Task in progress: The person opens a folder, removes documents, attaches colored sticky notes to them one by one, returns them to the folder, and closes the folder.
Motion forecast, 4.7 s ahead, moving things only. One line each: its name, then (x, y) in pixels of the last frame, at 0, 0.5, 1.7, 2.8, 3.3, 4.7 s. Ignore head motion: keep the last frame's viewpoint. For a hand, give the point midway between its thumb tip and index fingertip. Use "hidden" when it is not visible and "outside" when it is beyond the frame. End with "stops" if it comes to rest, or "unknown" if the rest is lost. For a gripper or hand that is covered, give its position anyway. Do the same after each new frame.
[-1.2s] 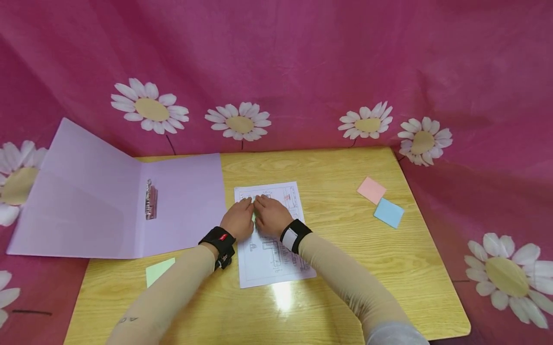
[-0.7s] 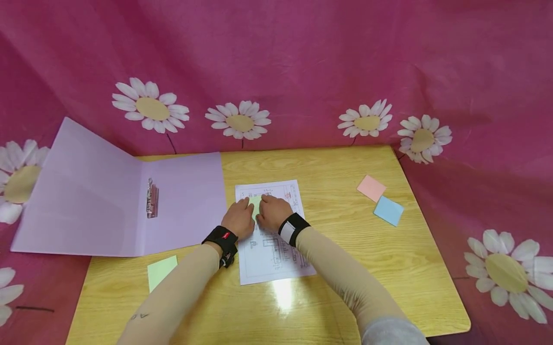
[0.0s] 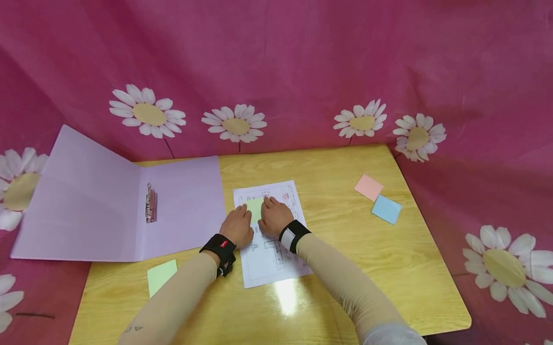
blue sticky note pad: (386, 209) (386, 209) (386, 209) (385, 207) (382, 211) (289, 209)
left hand: (256, 217) (256, 218) (256, 213) (269, 243) (270, 244) (280, 213)
right hand: (266, 210) (257, 211) (286, 213) (384, 206) (379, 209) (299, 200)

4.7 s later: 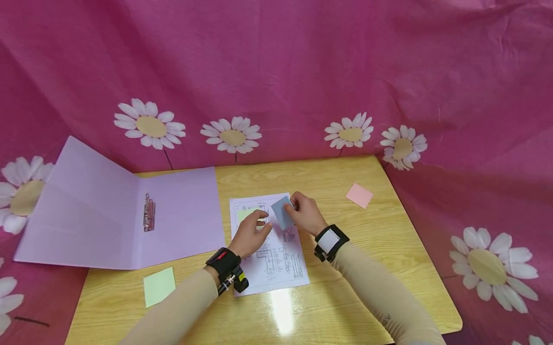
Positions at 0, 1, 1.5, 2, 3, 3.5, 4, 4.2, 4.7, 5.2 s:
blue sticky note pad: (283, 213) (261, 216) (260, 215) (260, 216) (260, 218) (254, 222) (252, 224) stops
left hand: (275, 218) (267, 217) (265, 217) (265, 218) (264, 216) (261, 208) stops
right hand: (292, 205) (264, 215) stops

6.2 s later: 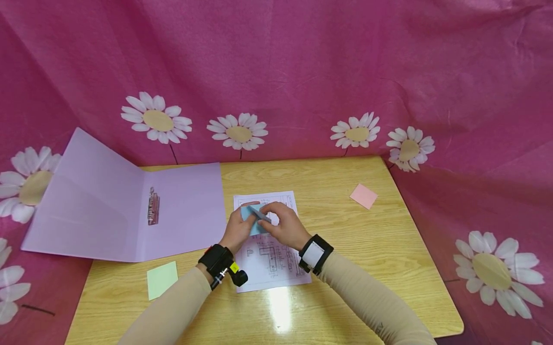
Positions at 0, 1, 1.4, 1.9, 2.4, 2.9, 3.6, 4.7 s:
blue sticky note pad: (253, 220) (253, 220) (252, 223) (224, 243) (206, 265) (204, 268) (207, 264) (207, 264)
left hand: (263, 206) (260, 206) (258, 209) (233, 230) (206, 251) (202, 255) (238, 234) (264, 212)
right hand: (264, 216) (267, 213) (271, 211) (274, 211) (273, 211) (274, 212) (273, 213) (276, 208)

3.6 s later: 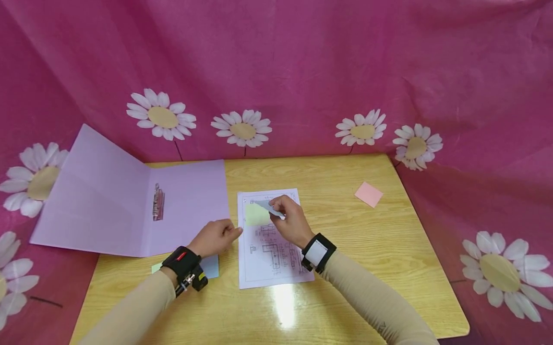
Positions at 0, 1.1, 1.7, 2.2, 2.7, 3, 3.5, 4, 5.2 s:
single blue sticky note: (269, 208) (268, 219) (275, 210) (285, 201) (287, 208) (286, 213) (285, 218) stops
left hand: (241, 232) (267, 210) (267, 196) (280, 206) (285, 221) (287, 225) (287, 229) (287, 232) (286, 226)
right hand: (277, 210) (279, 206) (287, 201) (296, 195) (297, 201) (295, 206) (295, 212) (296, 213) (287, 220)

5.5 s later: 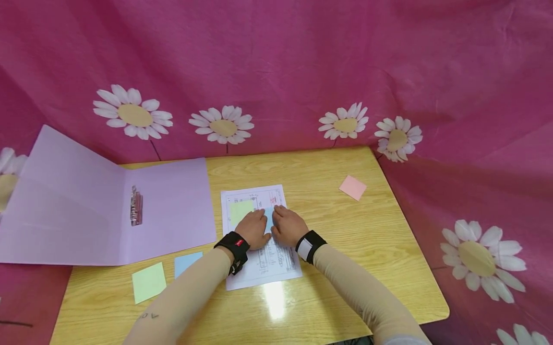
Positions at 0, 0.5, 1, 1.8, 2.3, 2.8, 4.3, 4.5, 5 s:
left hand: (272, 224) (272, 222) (274, 226) (273, 227) (272, 224) (271, 222) (271, 249) (274, 257) (275, 256)

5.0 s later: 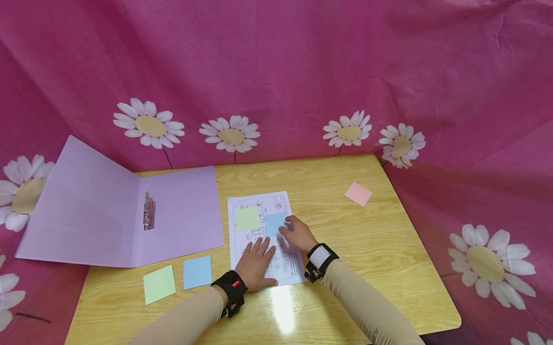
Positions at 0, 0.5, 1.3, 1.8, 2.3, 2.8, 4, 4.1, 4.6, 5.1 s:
left hand: (280, 260) (280, 259) (287, 234) (283, 228) (271, 222) (253, 223) (196, 204) (196, 200) (256, 231) (266, 245)
right hand: (286, 221) (289, 218) (287, 222) (284, 222) (281, 226) (292, 226) (304, 225) (303, 226) (302, 220) (278, 232)

